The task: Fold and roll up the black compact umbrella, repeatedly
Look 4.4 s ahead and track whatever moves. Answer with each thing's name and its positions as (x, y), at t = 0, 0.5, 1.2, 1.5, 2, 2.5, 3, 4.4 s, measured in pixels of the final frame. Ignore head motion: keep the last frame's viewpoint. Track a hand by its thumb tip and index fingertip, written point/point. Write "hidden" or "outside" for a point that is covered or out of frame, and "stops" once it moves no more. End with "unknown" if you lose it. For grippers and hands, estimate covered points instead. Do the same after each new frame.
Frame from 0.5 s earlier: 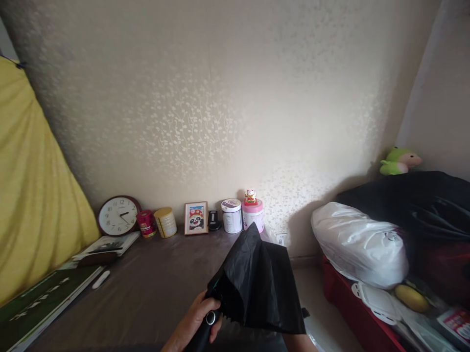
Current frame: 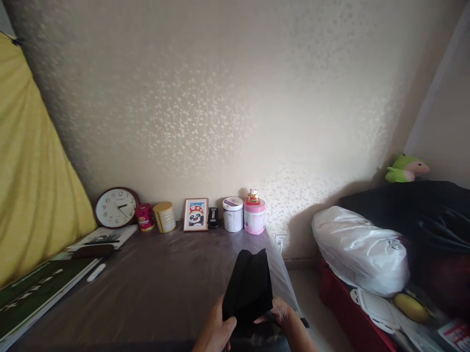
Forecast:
black compact umbrella: (248, 286) (252, 296) (250, 298) (248, 298) (247, 298) (245, 297) (244, 296) (249, 298)
left hand: (234, 317)/(232, 294) (234, 335)/(229, 296) (235, 339)/(231, 298) (234, 341)/(232, 301) (233, 346)/(232, 306) (237, 331)/(242, 298) (236, 334)/(241, 299) (225, 344)/(237, 298)

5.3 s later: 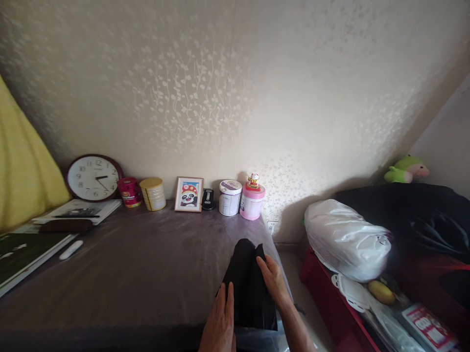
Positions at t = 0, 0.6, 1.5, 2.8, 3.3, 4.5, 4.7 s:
left hand: (221, 329)/(232, 287) (221, 331)/(230, 292) (237, 313)/(236, 287) (229, 313)/(232, 282) (228, 322)/(232, 282) (221, 332)/(230, 283) (221, 332)/(230, 285)
right hand: (259, 256)/(256, 264) (236, 254)/(238, 250) (227, 266)/(224, 273) (240, 240)/(236, 238) (251, 246)/(248, 242) (247, 252)/(246, 250) (241, 252)/(243, 248)

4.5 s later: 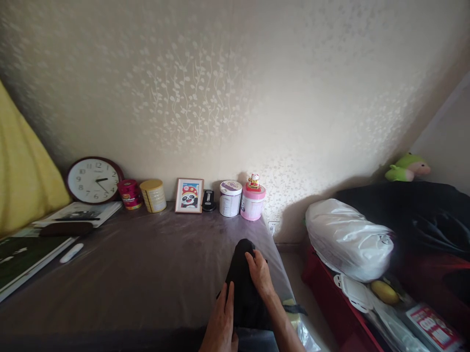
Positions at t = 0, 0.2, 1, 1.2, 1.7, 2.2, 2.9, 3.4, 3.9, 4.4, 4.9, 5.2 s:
left hand: (223, 335)/(232, 285) (223, 335)/(232, 287) (222, 328)/(221, 283) (223, 328)/(227, 291) (231, 314)/(234, 284) (225, 321)/(230, 289) (226, 323)/(230, 288) (230, 318)/(231, 285) (223, 327)/(230, 285) (224, 325)/(229, 286) (225, 321)/(227, 289) (228, 321)/(225, 285)
right hand: (249, 253)/(248, 251) (243, 253)/(245, 249) (231, 261)/(228, 263) (231, 265)/(226, 268) (230, 266)/(226, 268) (231, 264)/(224, 267) (233, 261)/(227, 263) (272, 257)/(267, 256) (261, 269)/(262, 265) (243, 259)/(243, 254) (234, 265)/(237, 257) (230, 267)/(230, 261)

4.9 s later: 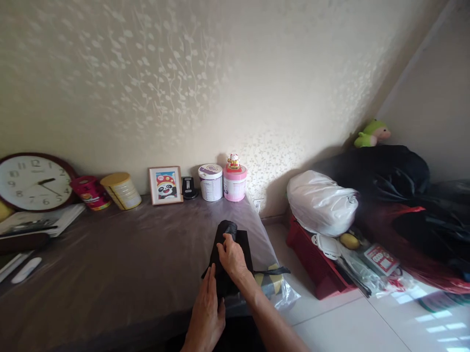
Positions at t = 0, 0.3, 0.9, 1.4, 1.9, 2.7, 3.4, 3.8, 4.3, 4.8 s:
right hand: (221, 245)/(223, 237) (217, 248)/(216, 242) (216, 255)/(212, 254) (220, 230)/(215, 231) (250, 228)/(247, 226) (233, 243)/(233, 232) (225, 248)/(219, 241) (220, 257)/(212, 249) (215, 257)/(209, 254) (220, 230)/(217, 222)

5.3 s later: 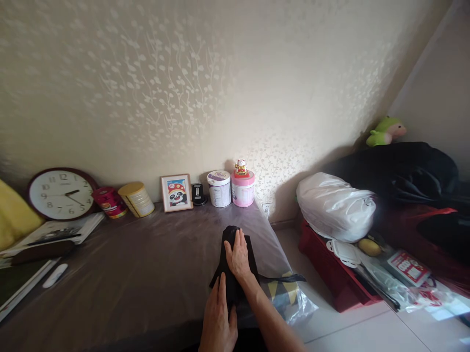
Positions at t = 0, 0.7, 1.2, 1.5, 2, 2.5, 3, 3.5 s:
right hand: (227, 241)/(236, 229) (239, 254)/(231, 251) (251, 251)/(248, 247) (243, 255)/(241, 245) (240, 255)/(237, 248) (245, 249)/(242, 242) (243, 242)/(238, 239) (230, 240)/(240, 235)

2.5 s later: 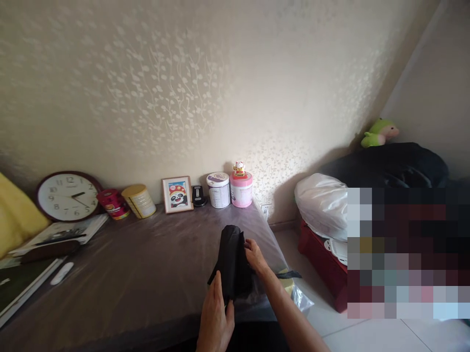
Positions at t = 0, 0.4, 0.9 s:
right hand: (243, 248)/(240, 241) (241, 241)/(236, 238) (229, 238)/(238, 234)

